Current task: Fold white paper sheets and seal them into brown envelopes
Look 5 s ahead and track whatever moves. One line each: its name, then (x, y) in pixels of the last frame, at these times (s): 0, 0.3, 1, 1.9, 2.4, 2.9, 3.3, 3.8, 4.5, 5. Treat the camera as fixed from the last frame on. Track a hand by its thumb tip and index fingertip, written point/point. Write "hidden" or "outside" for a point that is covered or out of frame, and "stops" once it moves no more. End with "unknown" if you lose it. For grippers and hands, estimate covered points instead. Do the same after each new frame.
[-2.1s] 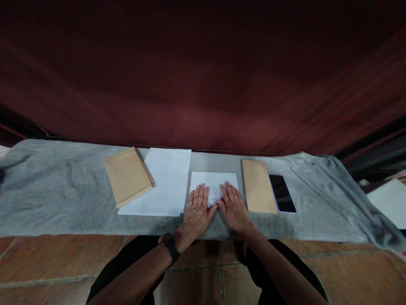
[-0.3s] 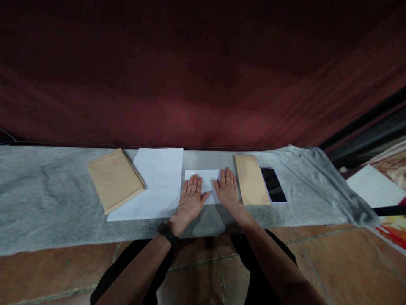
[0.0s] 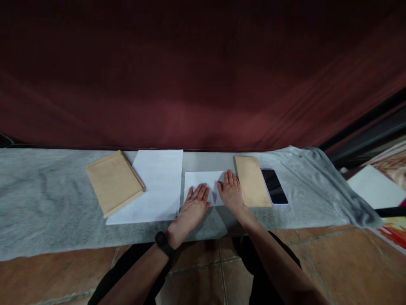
folded white paper sheet: (207, 188) (207, 189) (207, 189) (204, 168) (210, 179) (210, 190) stops
left hand: (208, 204)/(210, 191) (203, 209)/(211, 197) (214, 206)/(218, 196) (197, 176)/(202, 175) (196, 183)/(192, 178) (192, 198)/(188, 179) (189, 199)/(189, 183) (194, 195)/(191, 198) (211, 190)/(201, 176) (207, 199)/(210, 182)
right hand: (218, 184)/(226, 173) (220, 184)/(226, 173) (227, 182)/(231, 175) (230, 175)/(224, 174) (228, 181)/(227, 176) (223, 183)/(226, 170) (211, 191)/(212, 179) (209, 193)/(210, 180) (217, 191)/(220, 178) (211, 199)/(211, 184)

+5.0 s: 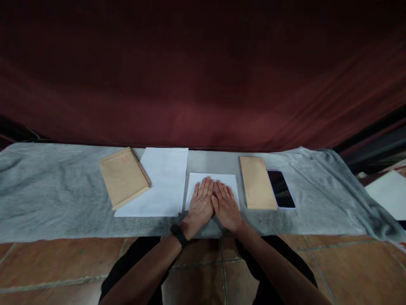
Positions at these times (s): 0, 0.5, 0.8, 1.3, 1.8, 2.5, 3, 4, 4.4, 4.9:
left hand: (210, 198)/(214, 181) (203, 189)/(197, 177) (202, 182)/(205, 173) (203, 183)/(206, 174) (212, 192)/(213, 179) (210, 197)/(209, 183) (209, 197)/(209, 183) (215, 206)/(213, 188) (207, 211)/(213, 198) (196, 201)/(205, 192)
right hand: (214, 198)/(214, 184) (220, 197)/(223, 183) (215, 197)/(216, 184) (216, 193)/(216, 181) (216, 190)/(216, 179) (215, 197)/(215, 183) (216, 198)/(220, 183) (217, 189)/(217, 178) (221, 178)/(222, 171) (224, 180)/(226, 178)

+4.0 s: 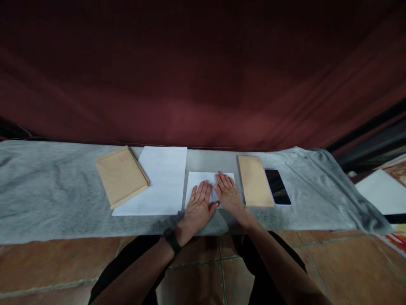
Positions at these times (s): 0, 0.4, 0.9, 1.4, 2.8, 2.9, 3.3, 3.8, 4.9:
folded white paper sheet: (211, 190) (211, 189) (208, 189) (209, 182) (211, 194) (211, 194) (209, 191) (209, 189) (209, 182)
left hand: (214, 203)/(212, 186) (207, 208)/(212, 195) (196, 199)/(204, 189) (193, 184)/(206, 171) (192, 203)/(206, 202) (190, 204)/(209, 202) (187, 199)/(201, 198) (197, 206)/(205, 203) (193, 185)/(192, 187)
right hand: (216, 187)/(216, 176) (220, 176)/(221, 170) (223, 178)/(224, 176) (226, 180)/(224, 180) (222, 187)/(215, 181) (212, 194)/(205, 186) (222, 189)/(215, 179) (225, 212)/(216, 203) (221, 184)/(223, 185)

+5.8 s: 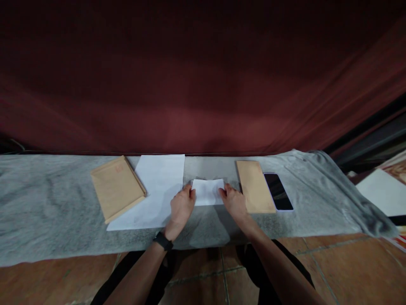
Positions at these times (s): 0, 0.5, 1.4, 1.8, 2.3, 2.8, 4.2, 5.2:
left hand: (192, 192)/(190, 192) (194, 190)/(191, 189) (193, 192)/(191, 189) (202, 200)/(207, 186) (214, 211)/(207, 191) (205, 198)/(205, 187) (210, 210)/(204, 192) (207, 213)/(200, 195)
right hand: (222, 191)/(225, 191) (214, 193)/(213, 183) (210, 202)/(211, 188) (211, 203)/(212, 189) (221, 202)/(222, 187) (212, 200)/(209, 188) (216, 205)/(220, 188) (213, 211)/(218, 193)

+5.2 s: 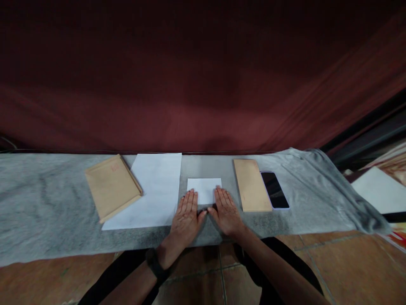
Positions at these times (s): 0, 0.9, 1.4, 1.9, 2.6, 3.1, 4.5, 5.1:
left hand: (203, 212)/(197, 194) (205, 197)/(198, 182) (197, 205)/(204, 193) (195, 189)/(197, 189) (199, 197)/(193, 182) (196, 197)/(196, 189) (211, 200)/(212, 186) (204, 195)/(200, 181)
right hand: (209, 210)/(215, 192) (211, 195)/(215, 181) (223, 193)/(216, 181) (223, 190)/(216, 185) (226, 190)/(225, 192) (214, 195)/(210, 189) (207, 194)/(208, 182) (211, 195)/(217, 181)

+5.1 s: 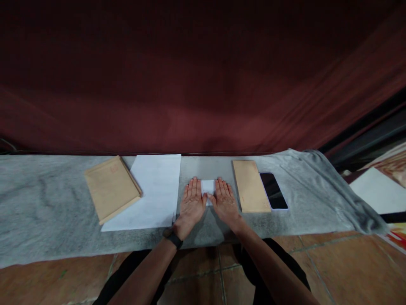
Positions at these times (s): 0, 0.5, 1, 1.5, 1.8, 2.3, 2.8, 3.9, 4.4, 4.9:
folded white paper sheet: (207, 192) (207, 193) (207, 192) (207, 194) (207, 193) (207, 193) (208, 193) (210, 176) (208, 196) (208, 197)
left hand: (203, 196)/(199, 181) (200, 196)/(191, 183) (207, 214)/(210, 196) (209, 216)/(205, 197) (211, 217)/(201, 196) (213, 217)/(209, 197) (205, 202)/(203, 187) (194, 185)/(198, 175) (192, 210)/(199, 210) (207, 207)/(210, 191)
right hand: (210, 196)/(216, 182) (215, 198)/(222, 183) (204, 213)/(208, 194) (210, 215)/(215, 195) (212, 216)/(218, 196) (207, 206)/(207, 192) (209, 198)/(211, 184) (223, 178)/(217, 177) (225, 208)/(217, 208) (206, 204)/(208, 190)

